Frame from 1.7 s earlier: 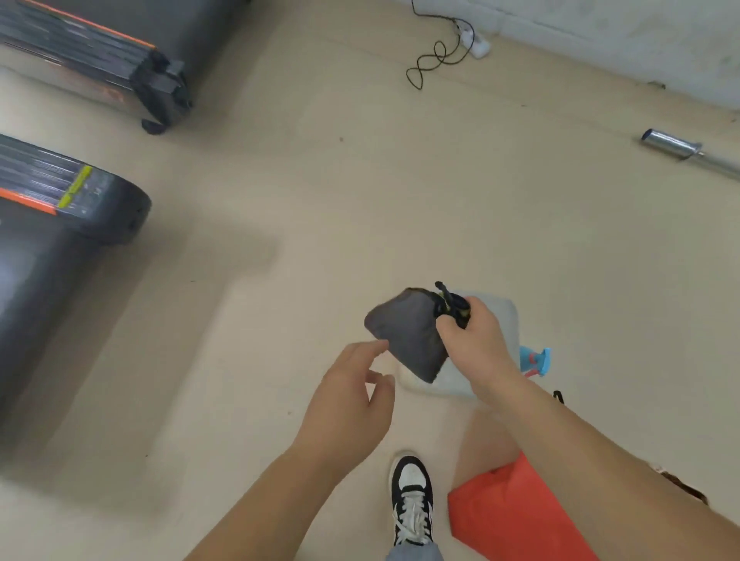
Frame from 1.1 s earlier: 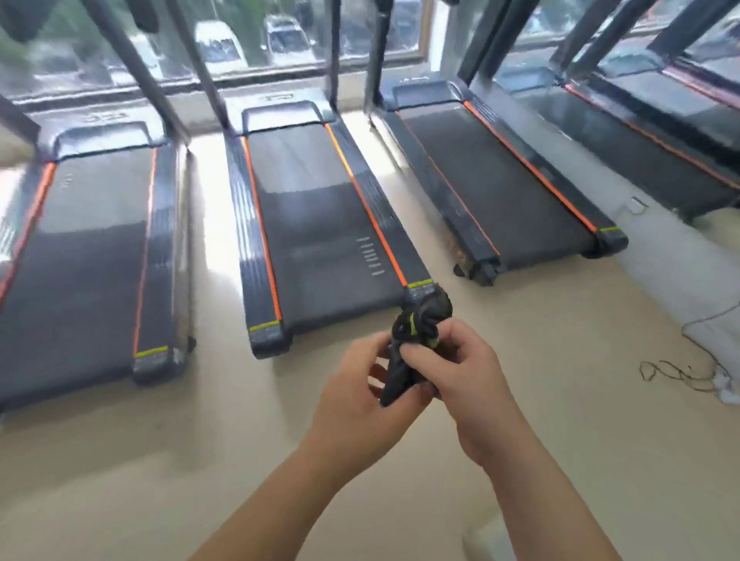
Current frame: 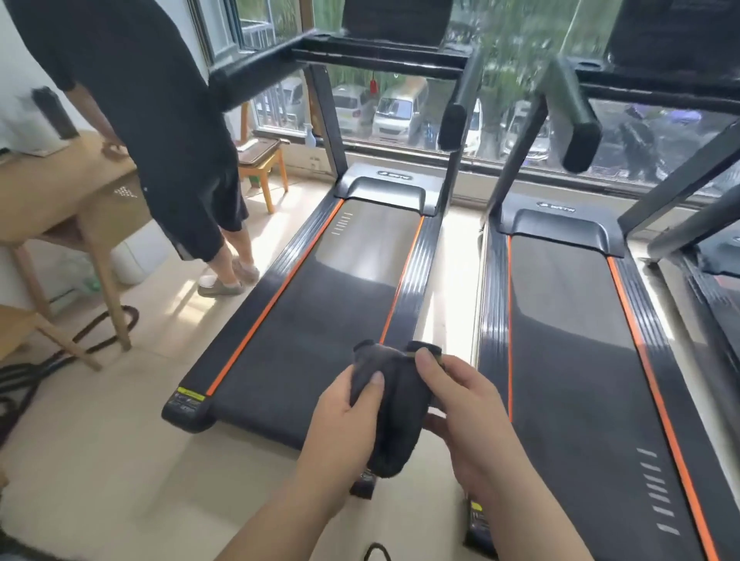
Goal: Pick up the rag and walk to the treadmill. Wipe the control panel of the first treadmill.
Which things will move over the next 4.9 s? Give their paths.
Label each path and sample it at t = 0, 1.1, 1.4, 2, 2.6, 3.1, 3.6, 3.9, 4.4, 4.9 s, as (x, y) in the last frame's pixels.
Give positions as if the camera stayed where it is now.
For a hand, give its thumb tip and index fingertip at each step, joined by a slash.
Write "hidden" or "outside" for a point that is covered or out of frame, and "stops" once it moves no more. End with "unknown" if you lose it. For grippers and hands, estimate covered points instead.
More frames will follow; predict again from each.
gray and green cleaning rag: (397, 403) (318, 1) outside outside outside outside outside outside outside outside
left hand: (378, 371)/(395, 364) outside outside outside outside outside outside outside outside (366, 6)/outside
right hand: (421, 356)/(409, 368) outside outside outside outside outside outside stops

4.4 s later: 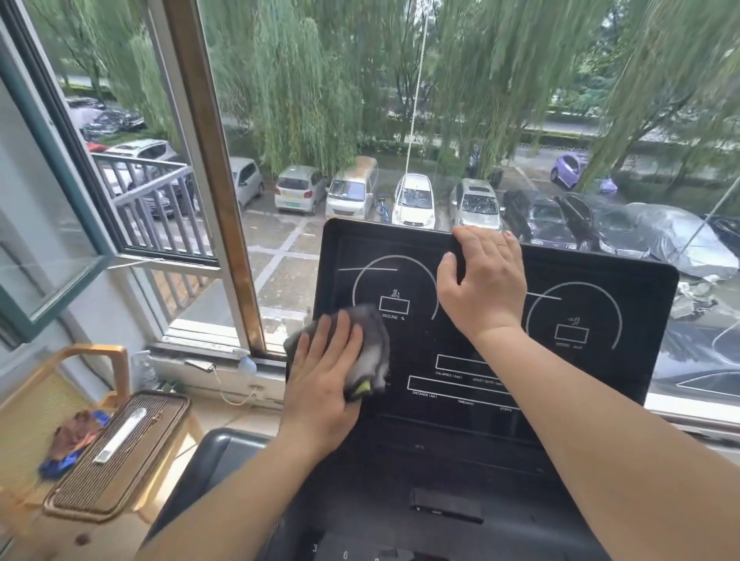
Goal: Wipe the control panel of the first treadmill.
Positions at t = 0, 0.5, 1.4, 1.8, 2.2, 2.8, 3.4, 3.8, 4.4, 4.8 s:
gray and green cleaning rag: (347, 349) (377, 390) (345, 319) (351, 288) (389, 302) (447, 326) (455, 330) (480, 315) (468, 371) (475, 348)
left hand: (366, 381)/(358, 324) (367, 431)/(403, 371) (371, 350)/(355, 289) (359, 328)/(365, 262) (424, 345)/(416, 281) (469, 371)/(477, 304) (447, 383)/(481, 325) (494, 366)/(516, 296) (435, 422)/(489, 372) (484, 400)/(506, 332)
right hand: (451, 254)/(459, 231) (460, 257)/(461, 230) (463, 258)/(459, 231) (480, 249)/(475, 227) (531, 261)/(530, 240) (539, 266)/(532, 239) (544, 270)/(533, 238) (549, 274)/(533, 239) stops

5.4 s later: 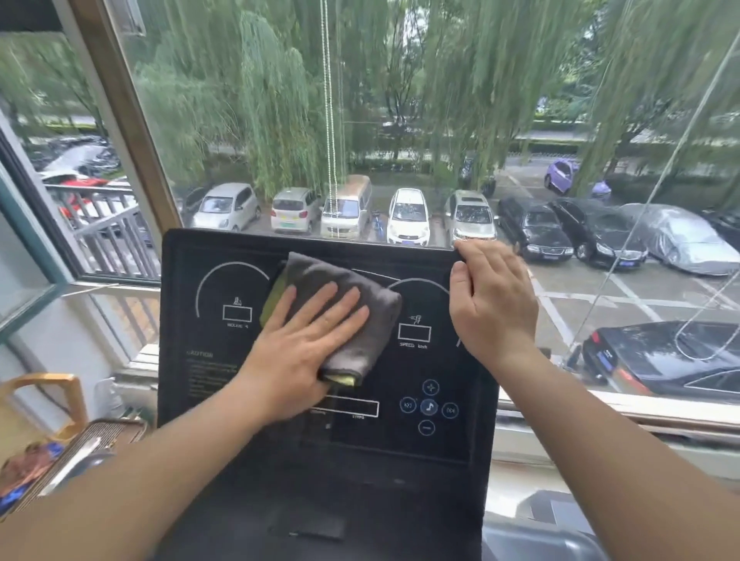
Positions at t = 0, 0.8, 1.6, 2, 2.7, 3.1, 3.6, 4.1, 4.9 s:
gray and green cleaning rag: (335, 316) (385, 322) (386, 273) (395, 283) (456, 356) (453, 319) (438, 300) (395, 307) (443, 445)
left hand: (334, 368)/(359, 306) (382, 383)/(422, 317) (411, 313)/(408, 262) (407, 331)/(420, 279) (457, 416)/(489, 359) (485, 383)/(494, 318) (471, 356)/(471, 292) (414, 355)/(418, 298) (455, 513)/(472, 454)
right hand: (463, 265)/(458, 246) (468, 259)/(458, 243) (474, 255)/(458, 242) (476, 256)/(458, 240) (543, 243)/(484, 247) (537, 241)/(484, 248) (538, 244)/(484, 249) (528, 252)/(484, 250) (517, 404)/(471, 403)

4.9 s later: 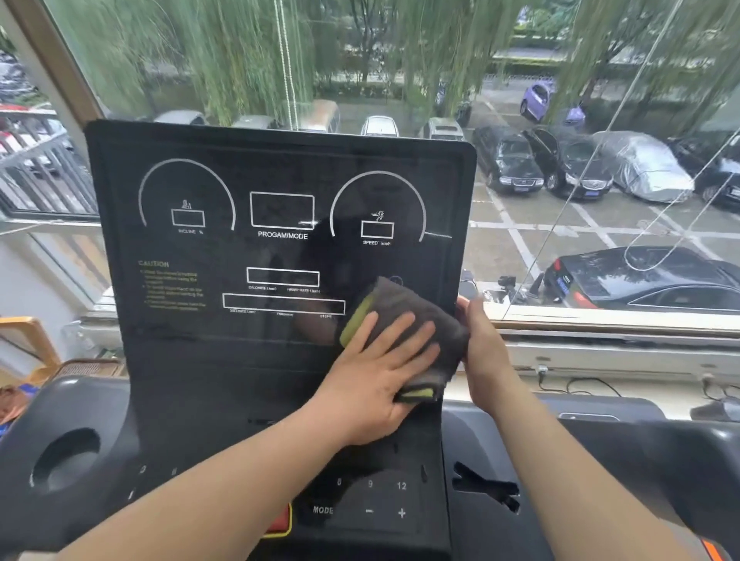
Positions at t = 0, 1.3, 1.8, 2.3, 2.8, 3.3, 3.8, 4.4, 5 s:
gray and green cleaning rag: (407, 335) (385, 330) (297, 363) (381, 370) (325, 364) (370, 371) (338, 366) (385, 379) (222, 364)
left hand: (417, 389)/(433, 341) (394, 385)/(409, 334) (312, 382)/(306, 364) (388, 414)/(392, 381) (348, 383)/(337, 386) (372, 405)/(369, 385) (353, 387)/(344, 380) (391, 416)/(394, 391) (213, 390)/(222, 368)
right hand: (475, 294)/(433, 299) (451, 311)/(446, 330) (450, 306)/(438, 307) (453, 310)/(437, 310) (448, 307)/(441, 306) (450, 311)/(445, 302) (448, 307)/(444, 301) (452, 312)/(436, 324) (283, 377)/(266, 368)

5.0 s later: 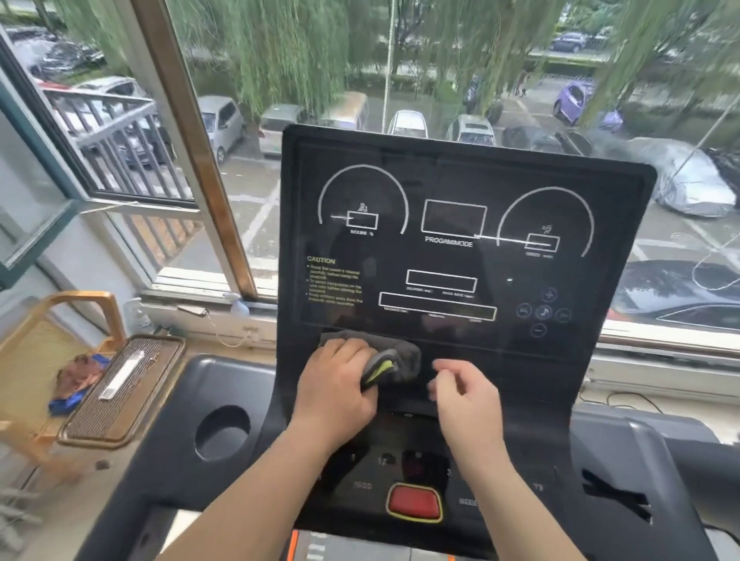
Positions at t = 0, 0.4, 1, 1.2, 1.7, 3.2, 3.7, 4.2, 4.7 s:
gray and green cleaning rag: (375, 357) (376, 357) (324, 337) (345, 315) (472, 306) (377, 250) (340, 347) (400, 353) (343, 353)
left hand: (371, 382)/(371, 361) (385, 387)/(380, 371) (319, 342)/(320, 351) (355, 313)/(355, 334) (294, 275)/(293, 256) (282, 241)/(297, 248) (283, 244)/(296, 249) (281, 244)/(293, 248) (281, 242)/(300, 249)
right hand: (445, 376)/(430, 366) (429, 389)/(410, 384) (358, 368)/(340, 367) (354, 341)/(339, 337) (480, 263)/(496, 257) (361, 294)/(351, 255) (358, 375)/(332, 359) (388, 366)/(391, 347) (348, 376)/(338, 355)

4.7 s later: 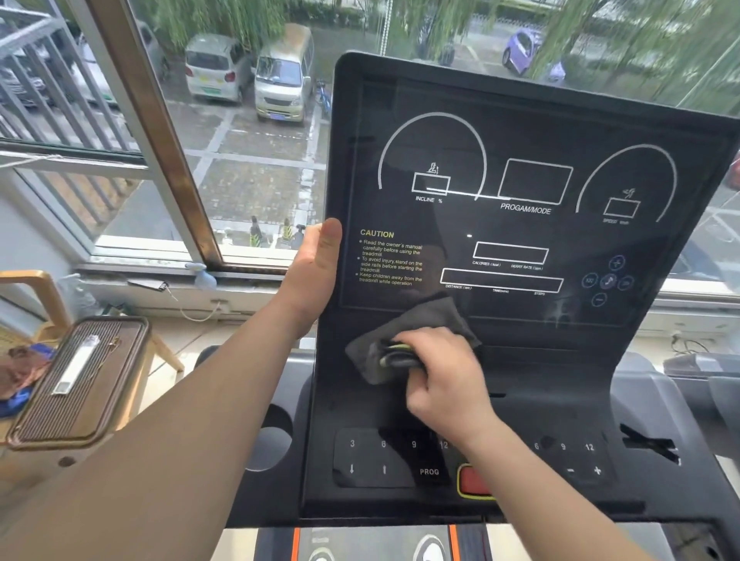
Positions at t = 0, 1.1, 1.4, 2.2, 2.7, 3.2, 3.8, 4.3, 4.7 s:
gray and green cleaning rag: (408, 340) (358, 448) (365, 401) (372, 405) (362, 474) (372, 403) (421, 433) (421, 422) (364, 462)
left hand: (333, 213)/(337, 219) (303, 390)/(310, 348) (291, 399)/(309, 348) (291, 401)/(308, 346) (289, 400)/(309, 345) (292, 398)/(310, 344) (305, 414)/(319, 375) (302, 419)/(317, 379) (298, 424)/(314, 379)
right hand: (419, 365)/(400, 342) (339, 471)/(343, 460) (349, 418)/(353, 406) (358, 423)/(363, 404) (354, 495)/(365, 480) (354, 422)/(362, 401) (416, 452)/(431, 448) (423, 421)/(438, 423) (365, 469)/(381, 461)

